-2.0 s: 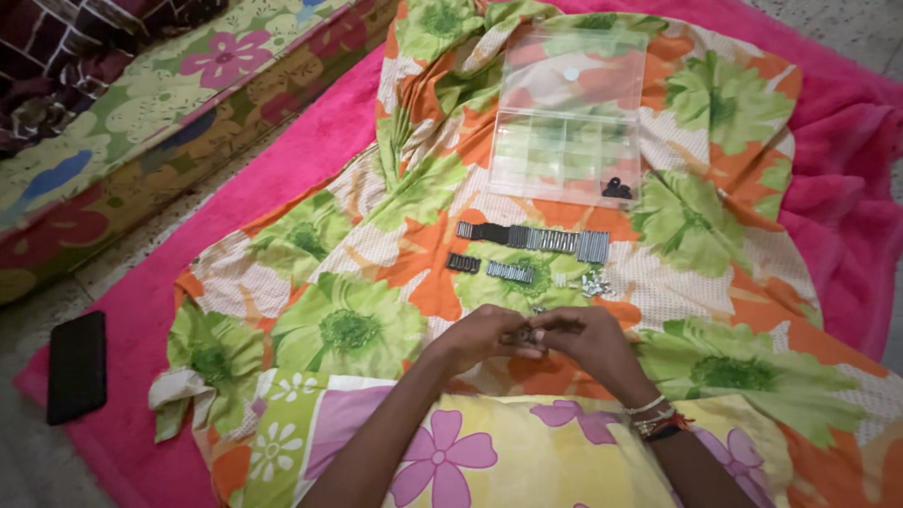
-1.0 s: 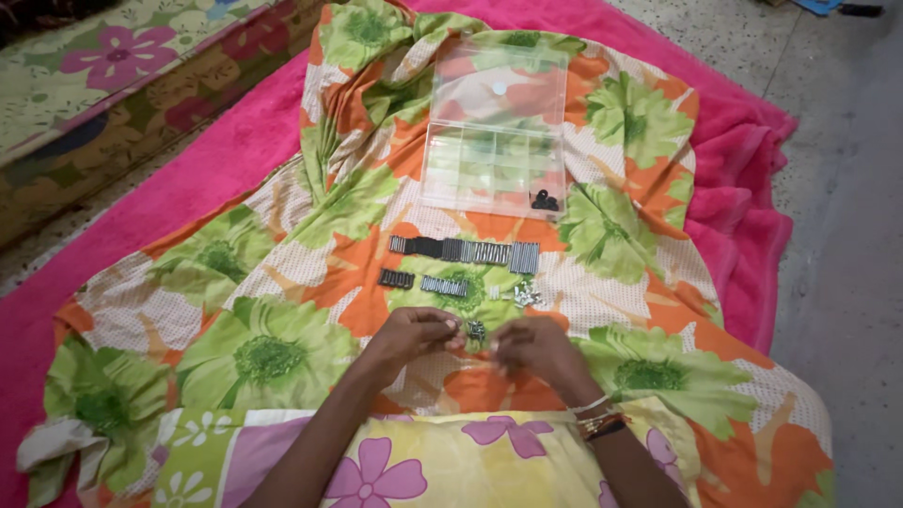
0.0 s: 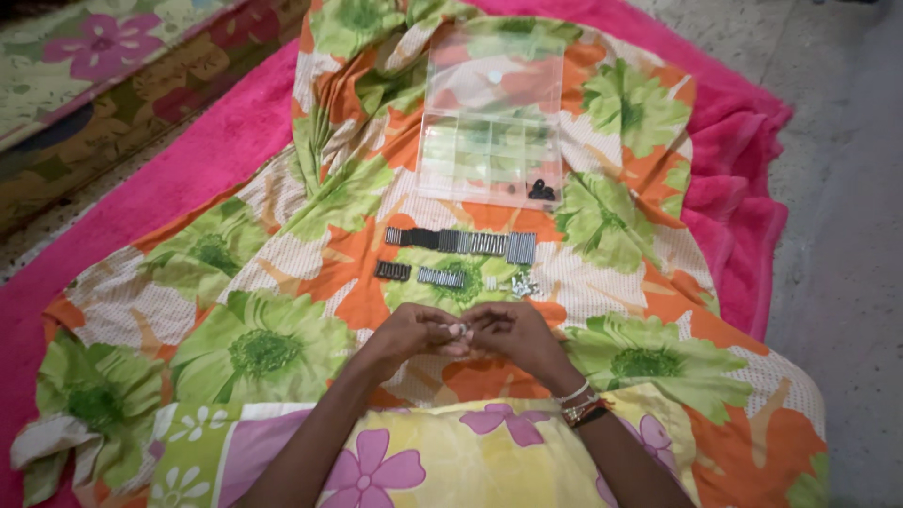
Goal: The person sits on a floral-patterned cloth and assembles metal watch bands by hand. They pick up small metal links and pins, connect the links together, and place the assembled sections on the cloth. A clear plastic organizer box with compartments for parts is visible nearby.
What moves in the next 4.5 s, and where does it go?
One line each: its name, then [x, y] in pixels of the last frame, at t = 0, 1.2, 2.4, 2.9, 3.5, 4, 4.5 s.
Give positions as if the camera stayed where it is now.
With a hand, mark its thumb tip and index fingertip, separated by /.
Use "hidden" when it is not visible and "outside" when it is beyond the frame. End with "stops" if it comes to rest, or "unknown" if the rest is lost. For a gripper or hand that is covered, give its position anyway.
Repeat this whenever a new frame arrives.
left hand: [455, 327]/[462, 330] [447, 317]/[454, 317] [458, 320]/[464, 325] [443, 305]/[447, 308] [456, 321]/[461, 324] [446, 313]/[452, 310] [450, 312]/[457, 317]
right hand: [470, 336]/[462, 321] [486, 360]/[479, 361] [474, 333]/[466, 317] [489, 335]/[485, 340] [463, 336]/[460, 321] [483, 340]/[479, 337] [488, 313]/[481, 304]

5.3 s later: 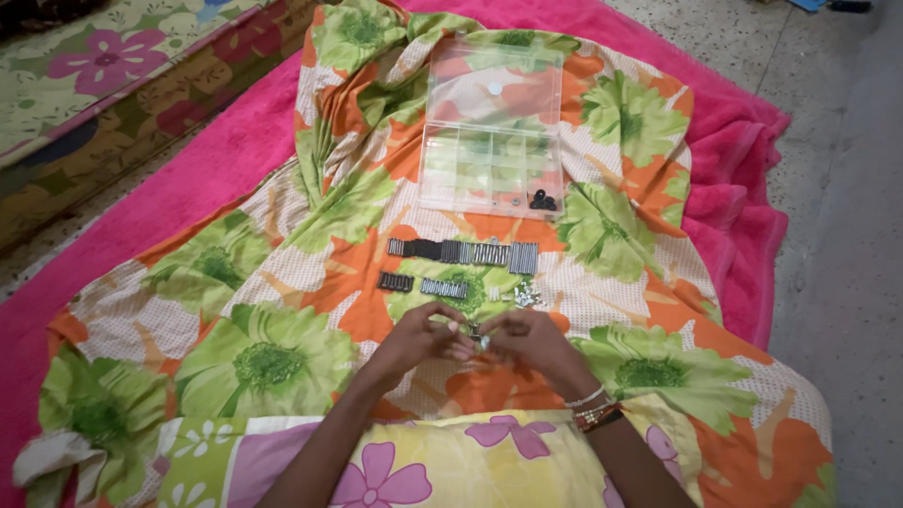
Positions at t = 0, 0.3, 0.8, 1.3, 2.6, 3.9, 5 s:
bunch of small dark metal screws: [476, 330] [476, 330] [476, 330] [476, 330] [476, 330] [476, 330] [479, 348]
small silver washer: [484, 341] [501, 294] [501, 200] [501, 200] [501, 200] hidden hidden
left hand: [454, 321]/[460, 323] [448, 322]/[453, 319] [464, 342]/[469, 330] [452, 319]/[456, 316] [430, 306]/[436, 311] [432, 311]/[437, 316] [428, 315]/[431, 323]
right hand: [495, 342]/[487, 337] [520, 301]/[515, 280] [473, 351]/[467, 343] [486, 354]/[483, 358] [503, 315]/[495, 305] [509, 216]/[512, 217] [483, 347]/[480, 344]

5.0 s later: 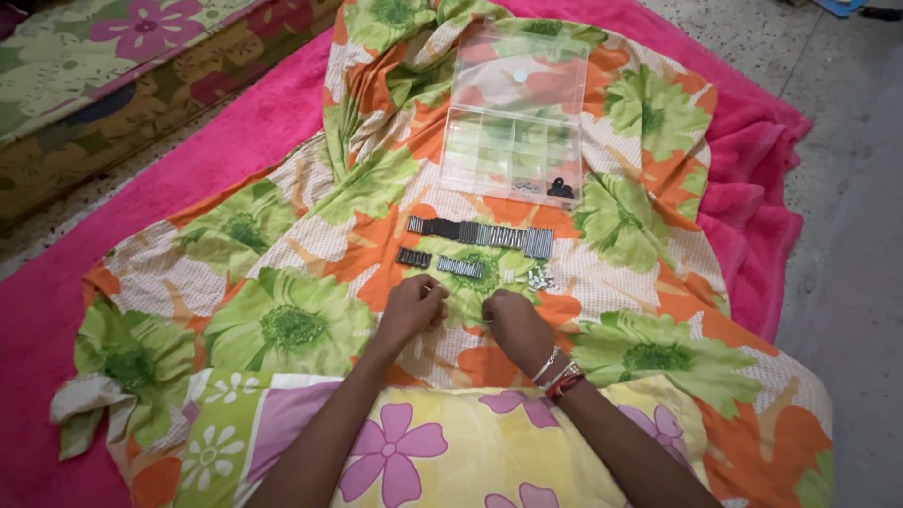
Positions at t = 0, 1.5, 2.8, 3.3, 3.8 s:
bunch of small dark metal screws: [488, 322] [441, 303] stops
left hand: [441, 288]/[443, 297] [441, 283]/[453, 295] [446, 282]/[459, 290] stops
right hand: [491, 322]/[489, 319] [484, 329]/[490, 323] [491, 310]/[482, 315] [493, 288]/[486, 296] [487, 266]/[483, 256]

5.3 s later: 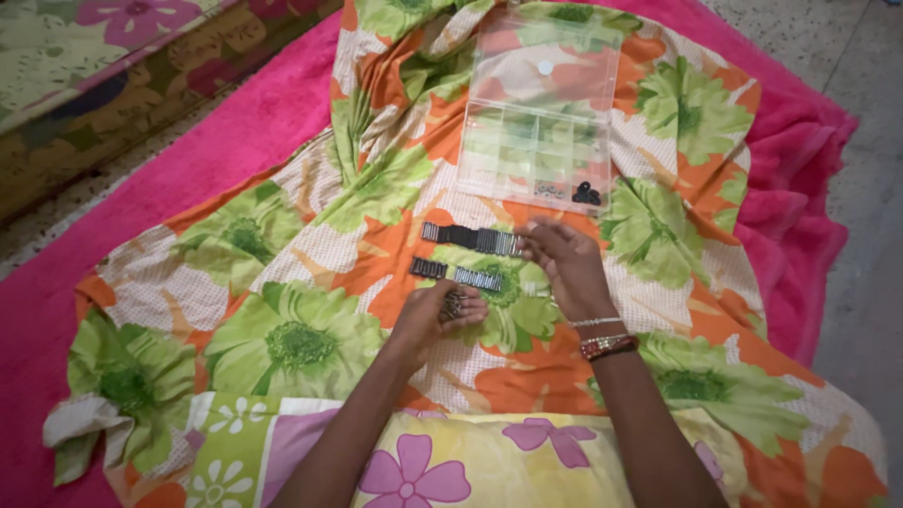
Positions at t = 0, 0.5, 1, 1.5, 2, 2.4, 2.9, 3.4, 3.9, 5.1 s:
left hand: [455, 280]/[470, 295] [445, 279]/[466, 288] [444, 278]/[460, 286] [442, 280]/[463, 288] [435, 274]/[464, 285] [442, 273]/[467, 288] [443, 274]/[468, 286] [441, 274]/[467, 284] [425, 269]/[454, 278] [440, 273]/[464, 284]
right hand: [532, 233]/[525, 231] [473, 303]/[468, 289] [454, 317]/[459, 295] [463, 300]/[458, 288] [495, 305]/[491, 309] [517, 255]/[512, 242] [461, 315]/[453, 293] [466, 298]/[460, 287] [521, 245]/[513, 235] [463, 305]/[462, 293]

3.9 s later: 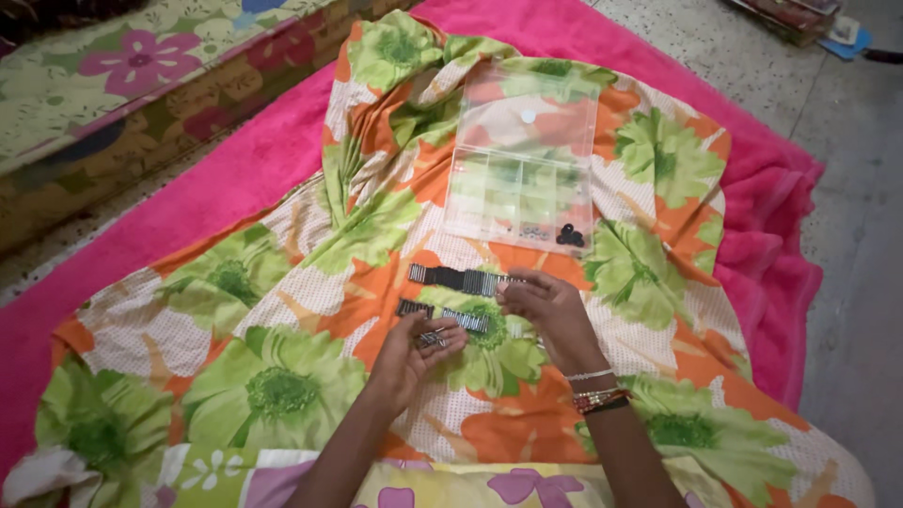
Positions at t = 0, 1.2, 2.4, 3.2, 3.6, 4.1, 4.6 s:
left hand: [419, 313]/[447, 322] [433, 316]/[457, 328] [426, 307]/[456, 318] [437, 311]/[461, 326] [437, 313]/[462, 330] stops
right hand: [512, 291]/[504, 280] [455, 350]/[455, 338] [489, 303]/[483, 292] [451, 351]/[448, 334] [453, 351]/[447, 335] [451, 358]/[457, 345] [459, 347]/[457, 340]

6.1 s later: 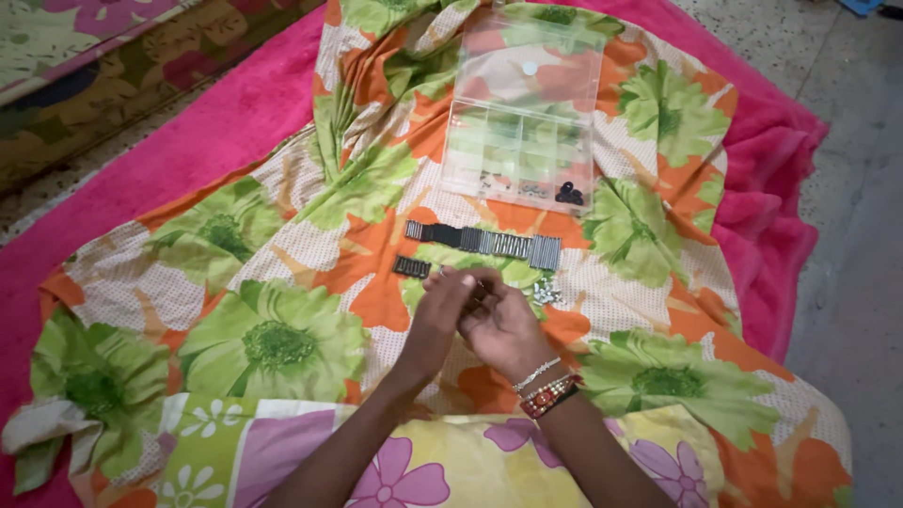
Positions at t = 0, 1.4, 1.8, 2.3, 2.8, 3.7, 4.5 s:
bunch of small dark metal screws: [477, 299] [495, 182] stops
bunch of shiny silver screws: [546, 291] [546, 291] [546, 291] [549, 295] [552, 298] [552, 312] [466, 344]
left hand: [466, 279]/[493, 282] [434, 270]/[448, 289] [432, 264]/[448, 285] [434, 265]/[449, 284] [437, 266]/[451, 287] [442, 274]/[452, 295] [461, 304]/[480, 328]
right hand: [483, 275]/[459, 272] [520, 171]/[511, 163] [567, 305]/[570, 290] [543, 304]/[542, 280] [543, 298]/[543, 290] [546, 309]/[550, 311] [463, 358]/[458, 333]

